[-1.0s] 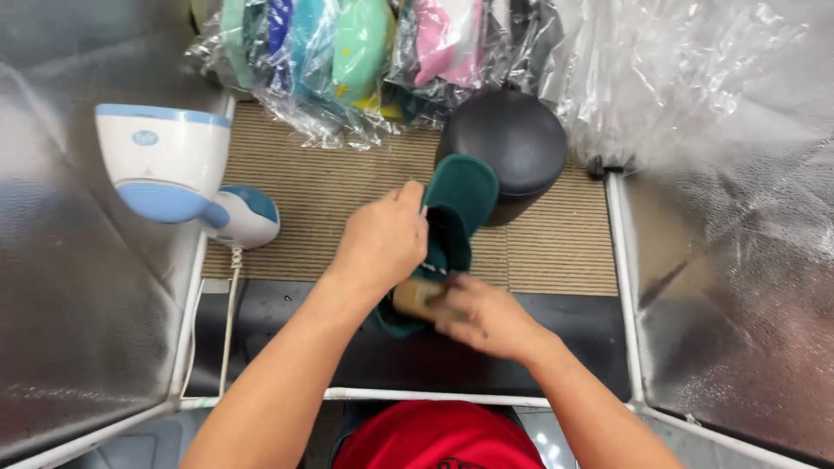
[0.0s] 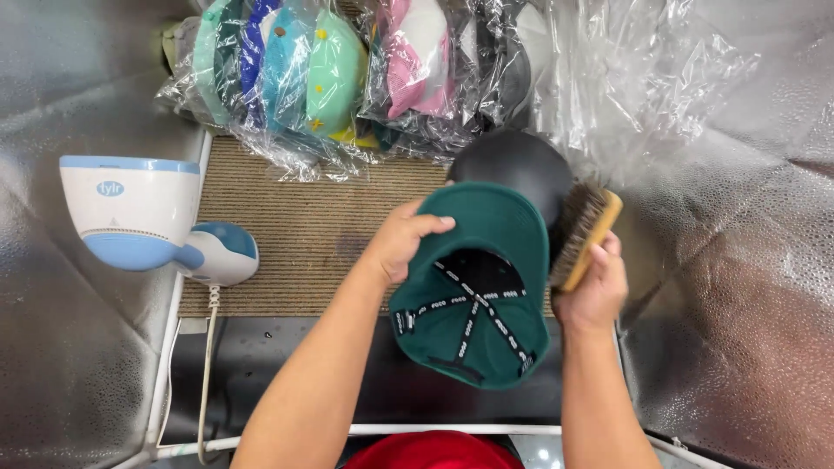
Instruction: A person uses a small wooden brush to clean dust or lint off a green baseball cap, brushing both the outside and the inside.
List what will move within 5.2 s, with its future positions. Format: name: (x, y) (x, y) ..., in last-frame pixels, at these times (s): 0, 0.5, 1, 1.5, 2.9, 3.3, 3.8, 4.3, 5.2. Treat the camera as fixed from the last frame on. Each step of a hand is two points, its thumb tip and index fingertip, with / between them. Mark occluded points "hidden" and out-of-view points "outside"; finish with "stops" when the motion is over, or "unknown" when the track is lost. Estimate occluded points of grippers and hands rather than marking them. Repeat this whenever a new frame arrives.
dark green baseball cap: (472, 284) (413, 252) (411, 254) (416, 264) (410, 274) (408, 260) (401, 270) stops
small wooden brush: (585, 238) (525, 273) (397, 286) (391, 324) (408, 342) (409, 287) (383, 342) (392, 342) (369, 344)
left hand: (458, 225)/(455, 201) (383, 203)/(387, 207) (386, 212)/(382, 195) (389, 214)/(392, 191) (395, 225)/(404, 208) (398, 227)/(402, 212) (393, 225)/(400, 205) stops
right hand: (592, 249)/(592, 228) (528, 302)/(537, 263) (403, 312)/(405, 293) (406, 346)/(407, 329) (416, 368)/(412, 346) (415, 312)/(417, 293) (393, 363)/(395, 349) (400, 366)/(396, 346) (380, 361)/(381, 346)

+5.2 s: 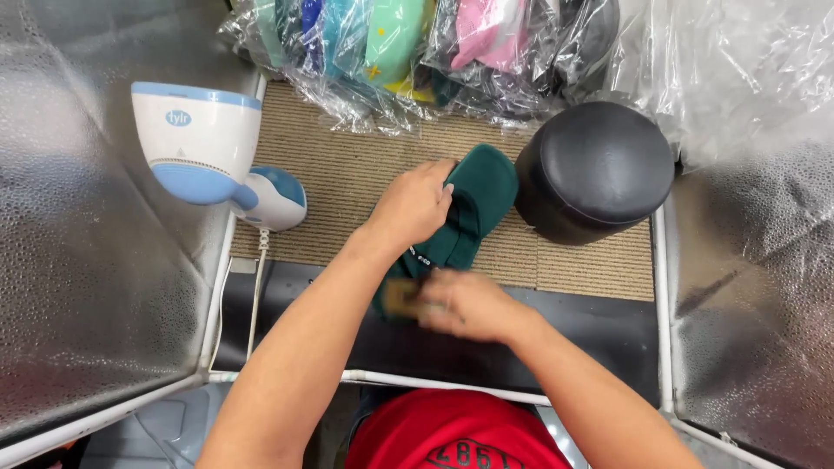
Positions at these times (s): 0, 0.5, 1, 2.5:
small wooden brush: (412, 301) (403, 313) (445, 269) (433, 283)
right hand: (422, 319)/(423, 305) (408, 331)/(408, 311) (450, 299)/(457, 278) (447, 303)/(445, 287)

